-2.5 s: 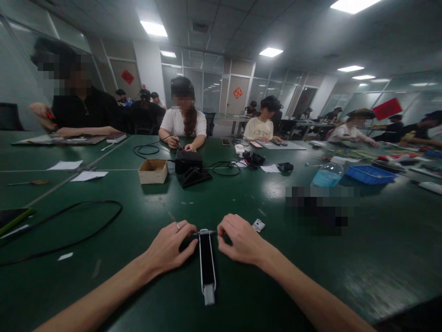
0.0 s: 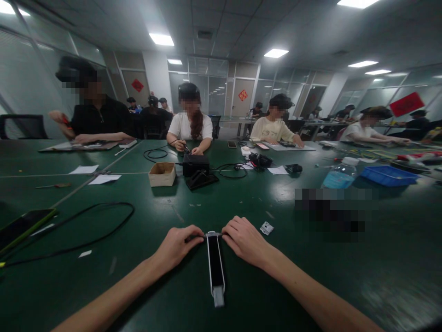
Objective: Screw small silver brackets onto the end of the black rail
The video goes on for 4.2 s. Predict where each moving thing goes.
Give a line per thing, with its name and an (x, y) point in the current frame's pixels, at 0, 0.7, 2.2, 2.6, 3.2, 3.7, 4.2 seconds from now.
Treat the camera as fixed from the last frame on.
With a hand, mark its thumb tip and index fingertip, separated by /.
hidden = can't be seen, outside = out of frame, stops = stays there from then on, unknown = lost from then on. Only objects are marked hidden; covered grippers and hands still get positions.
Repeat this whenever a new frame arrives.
small silver washer: hidden hidden (220, 235) (212, 244) (202, 235) stops
left hand: (202, 238)/(204, 238) (203, 243)/(206, 235) (204, 244)/(208, 240) (207, 249)/(212, 249) (198, 236)/(199, 234) (196, 236)/(199, 236) (199, 239)/(203, 238)
right hand: (225, 237)/(223, 235) (252, 217)/(248, 217) (224, 240)/(220, 240) (215, 248)/(213, 248) (224, 234)/(223, 233) stops

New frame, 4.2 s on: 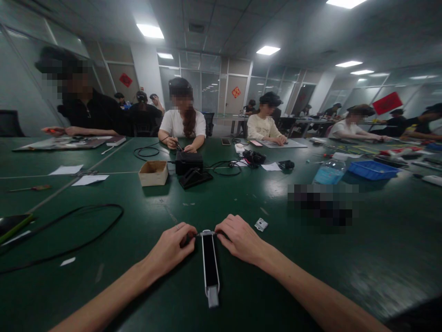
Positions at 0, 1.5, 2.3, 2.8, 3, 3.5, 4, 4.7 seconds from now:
right hand: (219, 235)/(215, 233) (232, 221)/(228, 220) (220, 236)/(216, 234) (220, 235)/(216, 235) (225, 229)/(222, 228) (239, 219)/(236, 221) (236, 222)/(233, 223) (238, 223)/(238, 225)

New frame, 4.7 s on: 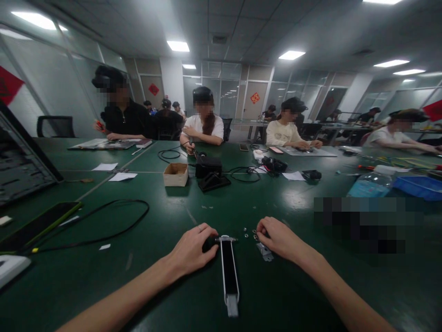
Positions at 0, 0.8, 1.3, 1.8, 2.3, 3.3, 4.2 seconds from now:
small silver washer: (256, 231) (234, 234) (233, 236) (231, 235) (224, 246) (212, 237) (215, 239)
left hand: (215, 246)/(218, 238) (210, 238)/(212, 239) (210, 237)/(211, 241) (217, 244)/(221, 241) (218, 252)/(227, 250) (208, 239)/(208, 241) (211, 242)/(214, 241)
right hand: (258, 232)/(257, 234) (243, 242)/(233, 236) (243, 242)/(232, 238) (237, 244)/(230, 238) (229, 253)/(224, 249) (241, 243)/(236, 239) (239, 242)/(235, 241)

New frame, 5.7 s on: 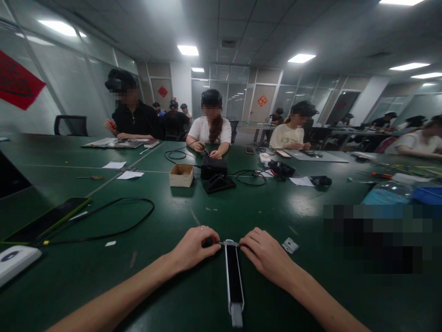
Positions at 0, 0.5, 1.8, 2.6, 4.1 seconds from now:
right hand: (244, 246)/(239, 246) (244, 246)/(239, 246) (244, 246)/(240, 242) (240, 248)/(238, 244) (276, 229)/(273, 229)

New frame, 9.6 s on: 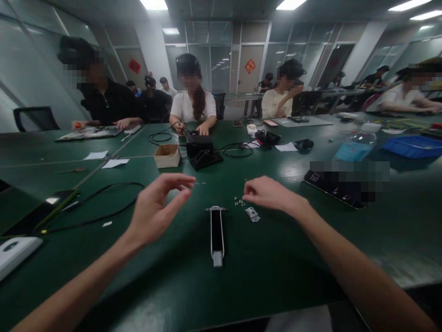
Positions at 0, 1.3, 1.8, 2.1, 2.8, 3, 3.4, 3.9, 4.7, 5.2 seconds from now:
small silver nut: hidden (241, 200) (241, 204) (222, 209) (204, 212) stops
left hand: (186, 192)/(190, 184) (205, 209)/(208, 205) (205, 210)/(208, 206) (208, 213)/(210, 209) (199, 210)/(198, 212) (201, 213)/(201, 214) stops
right hand: (246, 198)/(248, 199) (243, 201)/(246, 204) (244, 201)/(247, 205) (226, 211)/(222, 213) (227, 210)/(223, 208) (228, 212)/(225, 211) stops

